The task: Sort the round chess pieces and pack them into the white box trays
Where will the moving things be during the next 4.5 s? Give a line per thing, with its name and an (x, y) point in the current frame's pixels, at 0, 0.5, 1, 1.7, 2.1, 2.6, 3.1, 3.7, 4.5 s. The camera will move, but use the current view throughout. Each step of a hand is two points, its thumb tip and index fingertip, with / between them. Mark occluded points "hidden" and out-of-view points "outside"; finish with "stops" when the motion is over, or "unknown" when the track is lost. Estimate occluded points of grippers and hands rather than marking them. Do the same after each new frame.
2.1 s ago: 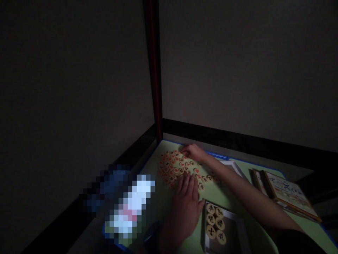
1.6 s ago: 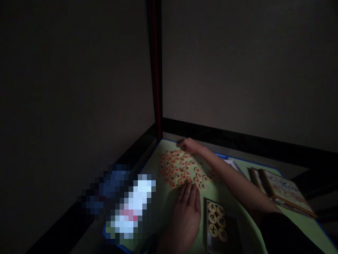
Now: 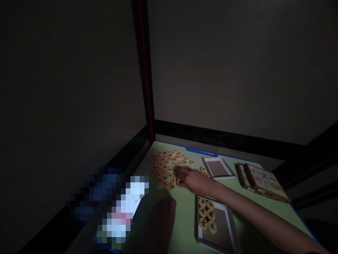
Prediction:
round wooden chess piece, black character: hidden hidden hidden (210, 241) (212, 249) (205, 240) stops
left hand: (163, 209)/(172, 206) (181, 214)/(184, 217) (193, 238)/(200, 231) (192, 235)/(200, 235) (192, 239)/(202, 238) (187, 237)/(200, 237) (187, 241)/(204, 237) (190, 236)/(202, 229) (194, 241)/(200, 228)
right hand: (179, 185)/(177, 179) (202, 203)/(195, 202) (207, 248)/(203, 240) (210, 242)/(199, 226) outside/(213, 239) (194, 244)/(208, 235) (201, 248)/(207, 242) (208, 217)/(210, 221) (199, 175)/(200, 173)

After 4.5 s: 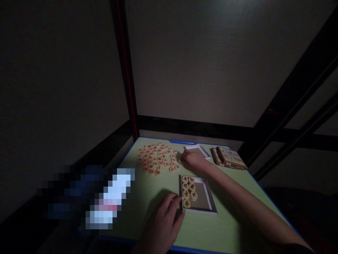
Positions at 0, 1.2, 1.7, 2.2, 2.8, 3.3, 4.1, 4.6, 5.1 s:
round wooden chess piece, black character: hidden hidden hidden hidden (184, 183) (189, 191) (196, 204) stops
left hand: (179, 212)/(184, 200) (180, 213)/(184, 210) (182, 217)/(186, 214) (181, 215)/(186, 212) stops
right hand: (182, 160)/(183, 159) (192, 205)/(194, 208) (165, 163)/(163, 166) (157, 164)/(156, 163) (184, 185)/(186, 182) (198, 203)/(199, 204) (199, 199)/(200, 201) (162, 159)/(160, 159) (159, 156)/(159, 153)

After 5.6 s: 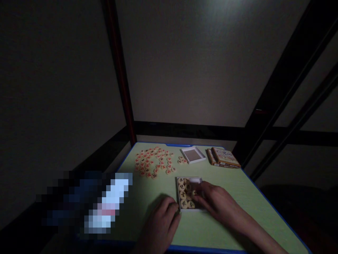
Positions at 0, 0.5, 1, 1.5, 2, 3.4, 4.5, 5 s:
round wooden chess piece, black character: (194, 193) (192, 198) (191, 204) (184, 209) stops
left hand: (176, 214)/(182, 211) (176, 213)/(181, 210) (176, 213)/(181, 209) (173, 189)/(179, 192) (182, 174)/(183, 178) (184, 182)/(185, 183) (177, 177)/(180, 176) (179, 177)/(181, 175)
right hand: (195, 195)/(194, 194) (188, 206)/(195, 205) (189, 212)/(194, 208) (198, 180)/(210, 189) (192, 184)/(202, 194) (183, 156)/(180, 160) (170, 153)/(165, 154) (168, 152)/(163, 149)

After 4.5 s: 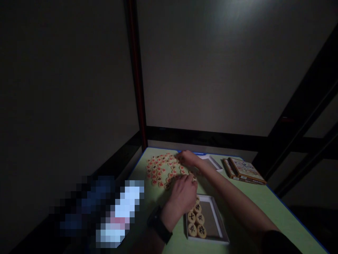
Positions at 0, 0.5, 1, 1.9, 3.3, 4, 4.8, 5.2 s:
right hand: (182, 160)/(177, 161) (180, 159)/(174, 155) (181, 163)/(178, 165) (178, 159)/(174, 160) (205, 204)/(202, 204) (210, 205)/(201, 202) (203, 204)/(197, 195) (203, 203)/(196, 194)

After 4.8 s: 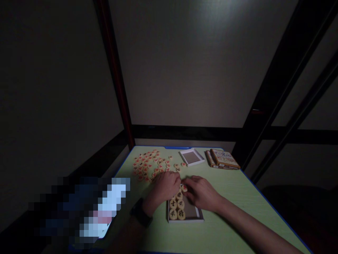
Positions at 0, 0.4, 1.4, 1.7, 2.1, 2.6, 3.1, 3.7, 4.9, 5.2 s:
round wooden chess piece, red character: hidden hidden hidden hidden hidden hidden hidden (169, 153) (187, 177) (188, 179)
left hand: (178, 177)/(178, 184) (178, 178)/(179, 184) (179, 178)/(180, 181) (182, 182)/(183, 187) (184, 184)/(184, 187) (185, 191)/(185, 187) (185, 187)/(185, 185) (175, 169)/(177, 169) unknown
right hand: (186, 193)/(181, 185) (186, 192)/(180, 184) (191, 176)/(187, 174) (191, 172)/(187, 171) (169, 153)/(164, 153) (157, 151)/(153, 153) (154, 153)/(151, 155) (170, 155)/(166, 151) (187, 181)/(186, 175) (185, 184)/(186, 176)

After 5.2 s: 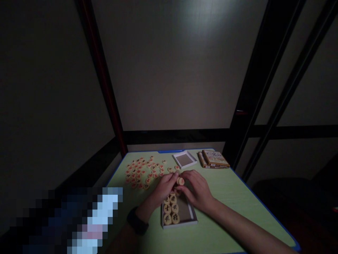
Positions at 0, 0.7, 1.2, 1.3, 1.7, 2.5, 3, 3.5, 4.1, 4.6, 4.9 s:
round wooden chess piece, red character: (181, 181) (181, 181) (185, 191) (185, 193) (186, 188) hidden hidden (185, 190) (185, 190) hidden hidden
left hand: (180, 172)/(178, 182) (183, 175)/(178, 182) (172, 178)/(179, 181) (174, 181)/(180, 186) (177, 190)/(181, 188) (178, 192)/(180, 193) (177, 192)/(181, 193) (167, 178)/(171, 178) (165, 178)/(169, 178) (171, 165)/(174, 168) (173, 168)/(173, 169)
right hand: (178, 187)/(179, 179) (180, 186)/(178, 177) (184, 193)/(184, 191) (184, 196)/(183, 193) (185, 192)/(187, 190) (186, 194)/(184, 191) (186, 193)/(184, 189) (188, 179)/(184, 175) (176, 167)/(175, 168) (173, 171)/(170, 166) (171, 176)/(169, 168)

